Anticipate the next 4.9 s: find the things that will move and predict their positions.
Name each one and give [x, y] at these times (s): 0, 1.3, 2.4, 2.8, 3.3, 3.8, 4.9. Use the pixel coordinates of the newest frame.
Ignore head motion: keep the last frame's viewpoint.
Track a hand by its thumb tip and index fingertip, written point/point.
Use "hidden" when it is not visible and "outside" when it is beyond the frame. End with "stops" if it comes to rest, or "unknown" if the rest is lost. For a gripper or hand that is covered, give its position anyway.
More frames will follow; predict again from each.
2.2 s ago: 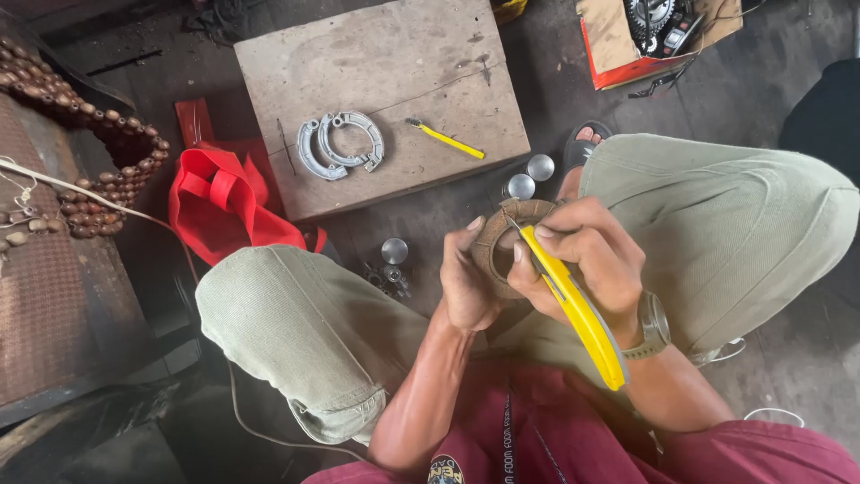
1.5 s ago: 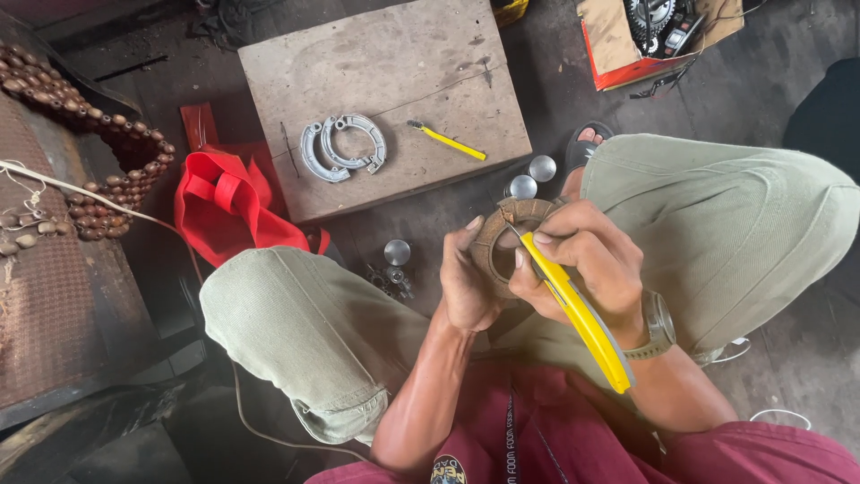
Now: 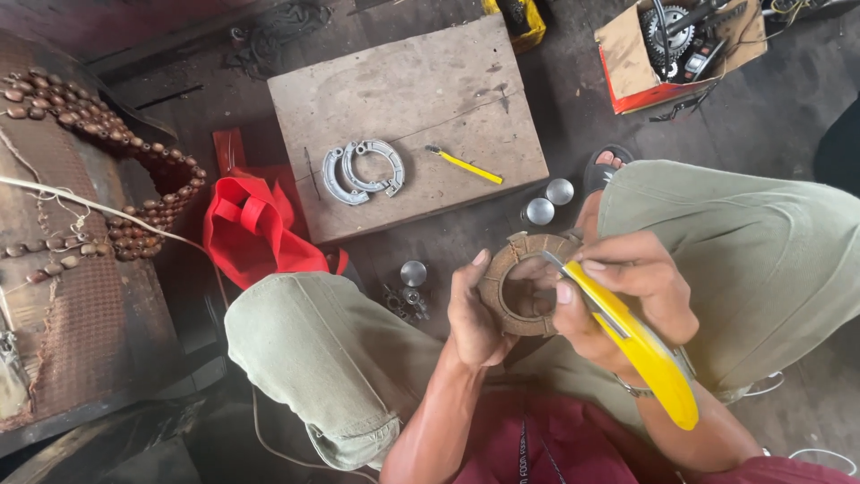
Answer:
large yellow utility knife: [632, 339] [596, 329] [593, 324] [595, 334] [588, 328] [590, 331] [587, 335]
left hand: [473, 252]/[554, 256] [477, 248]/[536, 245] [474, 251]/[532, 251] [472, 244]/[529, 247] [475, 253]/[533, 245] [475, 255]/[534, 248] [475, 249]/[536, 256]
right hand: [558, 280]/[588, 272] [524, 275]/[545, 266] [521, 271]/[547, 256] [527, 278]/[546, 266] [528, 268]/[545, 261] [529, 271]/[548, 262] [527, 275]/[543, 267]

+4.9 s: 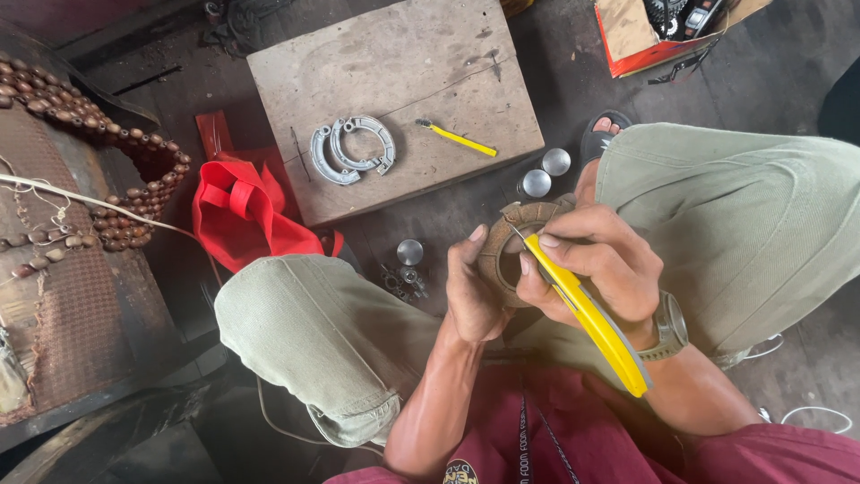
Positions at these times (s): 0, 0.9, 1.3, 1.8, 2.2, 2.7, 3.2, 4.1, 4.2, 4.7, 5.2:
large yellow utility knife: [587, 312] [588, 310] [593, 314] [587, 309] [587, 311] [589, 315] [594, 315] [596, 313] [595, 305] [593, 306] [603, 294]
left hand: [470, 227]/[533, 230] [470, 235]/[531, 234] [470, 232]/[532, 228] [464, 233]/[523, 231] [462, 234]/[520, 227] [457, 230]/[524, 226] [457, 231]/[522, 227] [465, 228]/[523, 221] [468, 227]/[523, 224] [464, 232]/[518, 218] [465, 230]/[523, 228]

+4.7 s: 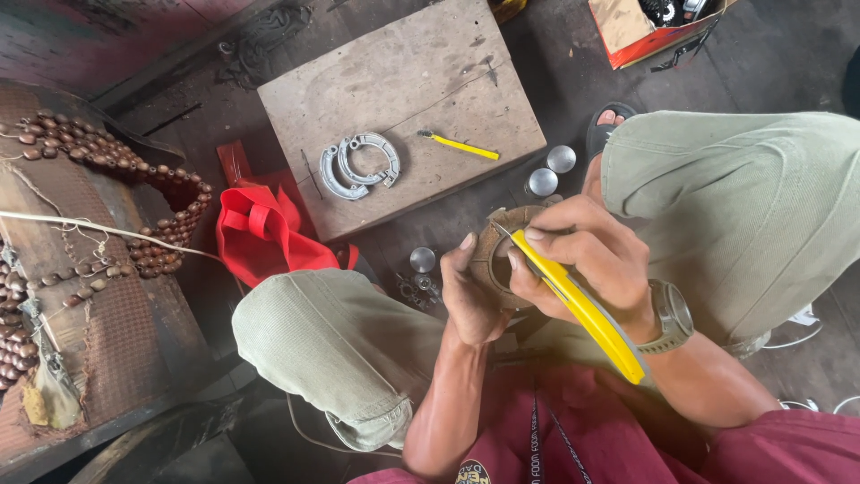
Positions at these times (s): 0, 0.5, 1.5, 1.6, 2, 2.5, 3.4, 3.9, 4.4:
brown ring-shaped clutch plate: [517, 258] [520, 257] [550, 245] [552, 245] [557, 239] [553, 232] [520, 236] [502, 240] [504, 244]
large yellow utility knife: [580, 302] [586, 290] [652, 236] [654, 235] [666, 228] [664, 223] [637, 269] [595, 264] [598, 272]
left hand: [461, 239]/[515, 221] [462, 236]/[518, 232] [447, 206]/[476, 211] [446, 206]/[474, 192] [455, 210]/[440, 164] [529, 236]/[527, 197] [453, 228]/[533, 173] [442, 234]/[502, 201] [444, 240]/[497, 219]
right hand: [515, 252]/[539, 250] [515, 241]/[530, 232] [567, 196]/[580, 162] [571, 195]/[582, 162] [583, 187]/[596, 157] [584, 176]/[600, 152] [593, 228]/[591, 194] [520, 243]/[551, 211] [520, 231]/[539, 212]

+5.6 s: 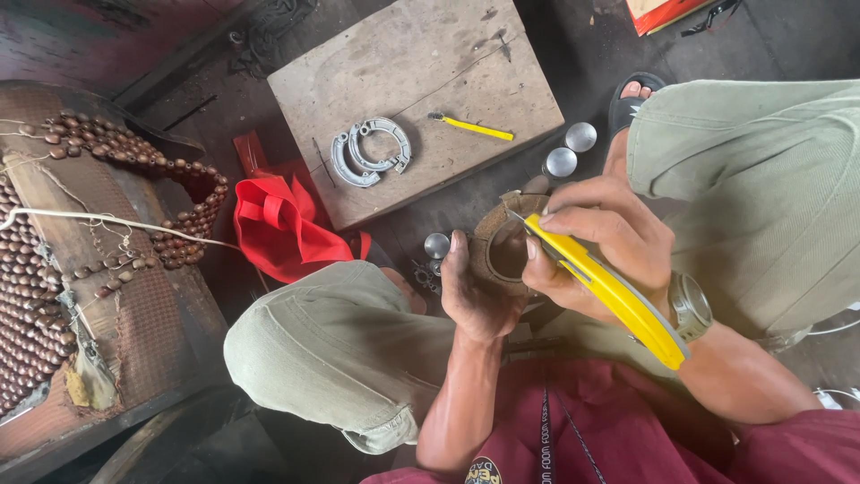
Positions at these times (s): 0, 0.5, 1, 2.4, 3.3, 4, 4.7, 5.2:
large yellow utility knife: [609, 286] [584, 308] [572, 309] [577, 311] [566, 304] [557, 292] [567, 294] [571, 308]
left hand: [456, 241]/[501, 214] [454, 242]/[499, 210] [453, 243]/[486, 221] [442, 240]/[508, 214] [445, 227]/[521, 199] [453, 229]/[518, 201] [457, 231]/[521, 204] [451, 235]/[518, 212]
right hand: [528, 233]/[548, 222] [525, 261]/[534, 249] [517, 266]/[524, 253] [513, 261]/[525, 255] [508, 250]/[522, 247] [507, 242]/[523, 232] [508, 247]/[526, 241] [511, 256]/[526, 253]

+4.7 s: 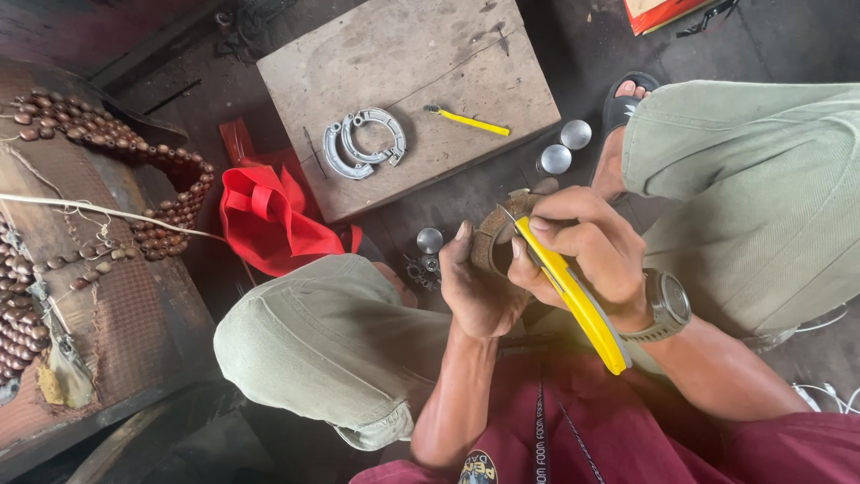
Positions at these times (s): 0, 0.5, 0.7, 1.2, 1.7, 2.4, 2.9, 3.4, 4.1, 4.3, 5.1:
large yellow utility knife: [574, 292] [578, 306] [579, 308] [580, 308] [572, 304] [576, 299] [578, 302] [586, 308] [584, 307] [584, 311] [584, 304]

